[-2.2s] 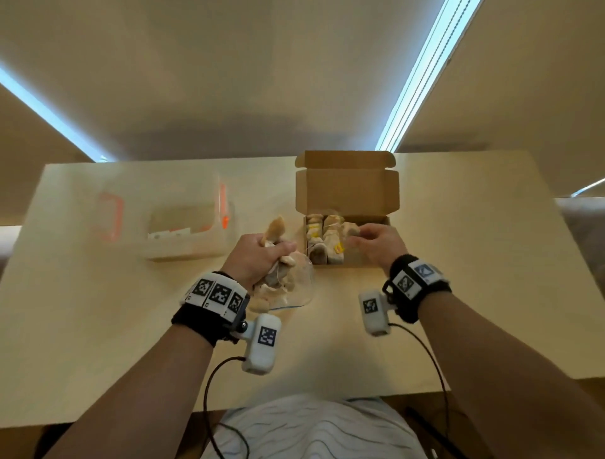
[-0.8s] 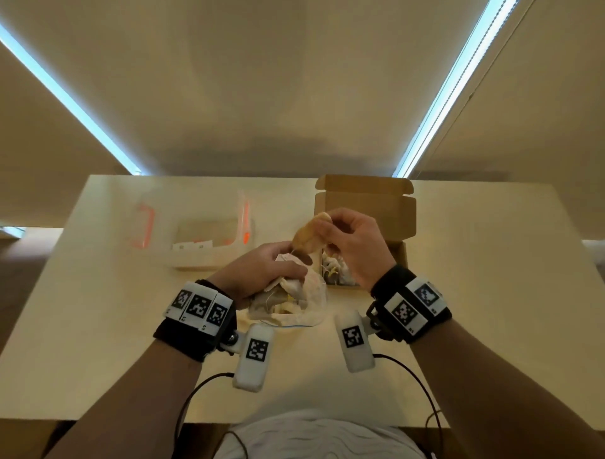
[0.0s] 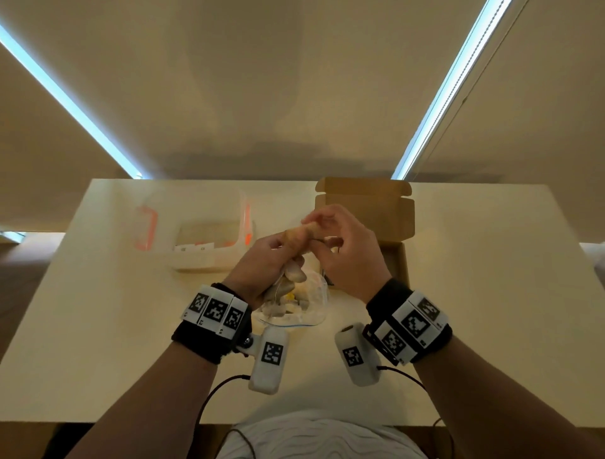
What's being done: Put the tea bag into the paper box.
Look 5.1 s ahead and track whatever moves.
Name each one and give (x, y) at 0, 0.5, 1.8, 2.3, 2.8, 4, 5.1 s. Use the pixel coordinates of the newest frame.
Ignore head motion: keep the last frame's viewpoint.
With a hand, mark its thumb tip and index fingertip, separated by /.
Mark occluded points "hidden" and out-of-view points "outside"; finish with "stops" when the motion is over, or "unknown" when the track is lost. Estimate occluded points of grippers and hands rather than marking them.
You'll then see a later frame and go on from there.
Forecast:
tangled bunch of tea bags: (286, 272) (272, 245) (276, 257) (275, 256) (268, 199) (284, 276) (266, 168)
tan tea bag with red-printed tag: (301, 234) hidden (316, 222) (322, 203) (286, 216) (362, 179) (275, 237)
left hand: (304, 227)/(315, 247) (272, 204)/(278, 216) (273, 227)/(294, 238) (265, 225)/(275, 235) (270, 161)/(259, 173) (308, 267)/(302, 272) (287, 103)/(267, 125)
right hand: (310, 240)/(312, 220) (291, 291)/(290, 273) (316, 209)/(318, 212) (315, 183)/(319, 194) (315, 267)/(317, 266) (368, 175)/(365, 177) (340, 246)/(335, 245)

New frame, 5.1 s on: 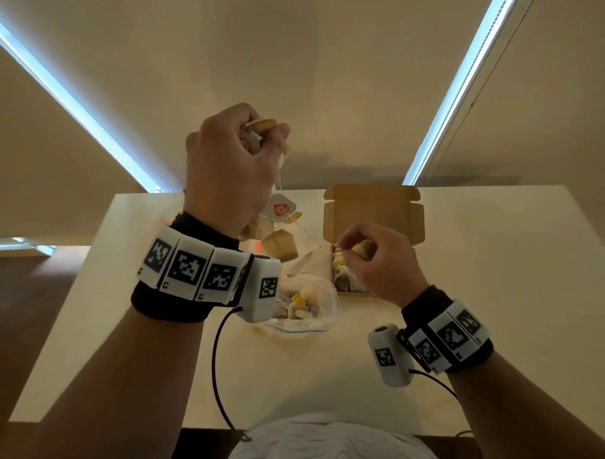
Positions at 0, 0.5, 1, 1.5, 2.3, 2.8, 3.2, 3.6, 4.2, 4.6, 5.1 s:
tangled bunch of tea bags: (269, 180) (260, 172) (221, 173) (217, 190) (277, 269) (267, 258) (289, 251) (272, 254) (275, 269) (258, 259) (271, 258)
tan tea bag with red-printed tag: (280, 244) (269, 225) (259, 207) (251, 240) (341, 255) (342, 248) (316, 270) (357, 278) (373, 282) (368, 291) (336, 282)
left hand: (287, 119)/(270, 140) (278, 107)/(262, 134) (225, 112)/(220, 139) (218, 135)/(220, 157) (292, 246)/(287, 267) (277, 258)/(278, 253) (318, 231)/(322, 217) (298, 240)/(298, 242) (297, 271)/(296, 266) (285, 243)/(283, 246) (300, 237)/(302, 243)
right hand: (346, 252)/(340, 251) (327, 244)/(332, 232) (303, 266)/(303, 268) (276, 249)/(276, 250) (325, 201)/(322, 207) (334, 177)/(328, 183) (310, 217)/(306, 220) (335, 253)/(325, 242) (332, 256)/(332, 257) (330, 259)/(330, 264) (295, 251)/(301, 234)

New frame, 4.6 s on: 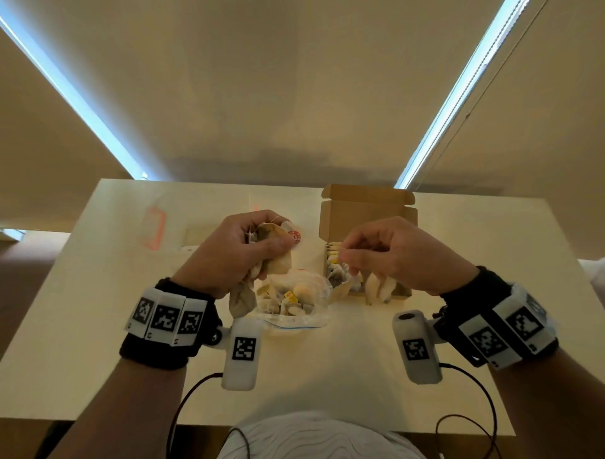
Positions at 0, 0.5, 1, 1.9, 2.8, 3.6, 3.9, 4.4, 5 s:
tangled bunch of tea bags: (268, 252) (283, 251) (255, 228) (267, 247) (329, 268) (323, 280) (312, 281) (312, 279) (301, 275)
tan tea bag with red-printed tag: (376, 288) (346, 278) (361, 267) (363, 262) (381, 263) (381, 268) (382, 304) (375, 290) (373, 281)
left hand: (298, 236)/(292, 239) (315, 231)/(314, 238) (270, 193)/(277, 195) (284, 230)/(291, 223) (349, 268)/(362, 262) (356, 270)/(357, 268) (348, 271)/(350, 273) (361, 269)/(358, 269) (349, 269)/(342, 268)
right hand: (340, 255)/(339, 260) (307, 245)/(311, 228) (372, 197)/(355, 204) (373, 183)/(359, 191) (374, 190)/(366, 201) (371, 252)/(372, 208) (373, 267)/(373, 251) (367, 274)/(361, 250) (370, 263)/(369, 248)

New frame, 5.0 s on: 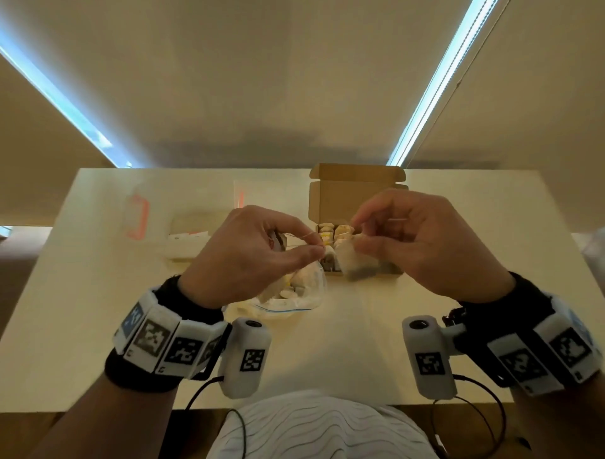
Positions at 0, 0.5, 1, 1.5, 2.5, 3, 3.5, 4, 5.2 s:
tangled bunch of tea bags: (281, 257) (276, 245) (281, 238) (257, 194) (232, 224) (248, 216) (263, 228) stops
tan tea bag with red-printed tag: (356, 260) (308, 258) (335, 243) (325, 266) (310, 272) (367, 235) (376, 247) (367, 251) (366, 249)
left hand: (330, 248)/(324, 248) (311, 228)/(312, 232) (315, 227)/(307, 228) (288, 162)/(285, 164) (260, 198)/(258, 202) (274, 196)/(273, 201) (289, 212)/(289, 215) (287, 218)/(288, 217) (288, 225)/(288, 228)
right hand: (353, 242)/(351, 226) (341, 250)/(326, 233) (332, 219)/(330, 218) (332, 192)/(330, 194) (319, 253)/(317, 254) (378, 208)/(375, 207) (378, 226)/(378, 225) (370, 239)/(377, 237) (369, 258)/(375, 250)

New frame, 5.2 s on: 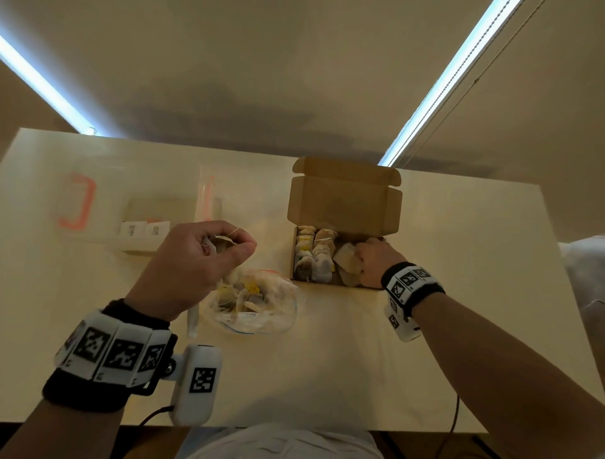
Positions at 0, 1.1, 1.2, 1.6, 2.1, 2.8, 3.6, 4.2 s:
tangled bunch of tea bags: (219, 249) (229, 256) (230, 256) (228, 256) (236, 253) (245, 258) (184, 213) (181, 237)
tan tea bag with red-printed tag: (348, 260) (345, 259) (343, 258) (341, 257) (348, 238) (342, 250) hidden hidden
tea bag with yellow tag: hidden hidden hidden hidden hidden hidden (224, 275) (267, 257)
left hand: (251, 243)/(251, 248) (262, 245)/(260, 246) (263, 247)/(260, 249) (258, 247)/(257, 250) (265, 243)/(263, 247) (248, 218)/(269, 242) (197, 157)/(218, 185) (207, 198)/(227, 211)
right hand: (350, 269)/(357, 260) (355, 253)/(362, 241) (344, 264)/(356, 251) (343, 267)/(345, 254) (340, 247)/(355, 235) (246, 270)/(264, 228) (264, 243)/(259, 236) (272, 245)/(272, 245)

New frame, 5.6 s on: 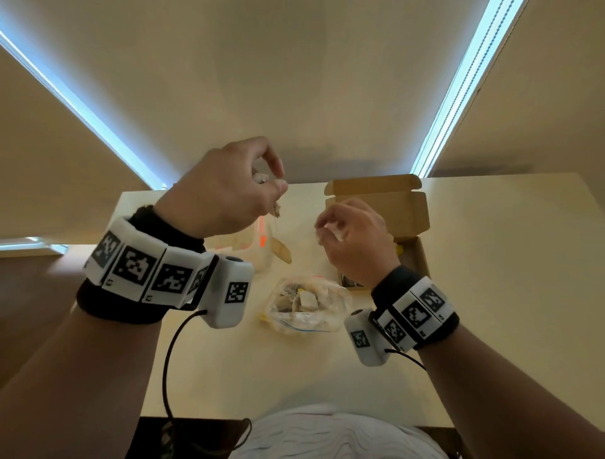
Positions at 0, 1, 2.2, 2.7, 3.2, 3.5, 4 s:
tangled bunch of tea bags: (264, 186) (253, 194) (238, 232) (237, 230) (243, 226) (234, 225) (228, 221)
tea bag with yellow tag: (281, 250) (292, 225) (278, 221) (260, 217) (270, 268) (263, 275) (260, 266)
left hand: (286, 175)/(283, 171) (276, 199)/(285, 197) (252, 202)/(266, 212) (236, 203)/(271, 195) (239, 190)/(278, 184) (226, 194)/(265, 186) (265, 219)/(263, 227)
right hand: (320, 227)/(317, 230) (336, 216)/(320, 217) (328, 194)/(316, 219) (327, 200)/(312, 214) (272, 234)/(272, 224) (271, 229)/(266, 221) (287, 199)/(282, 204)

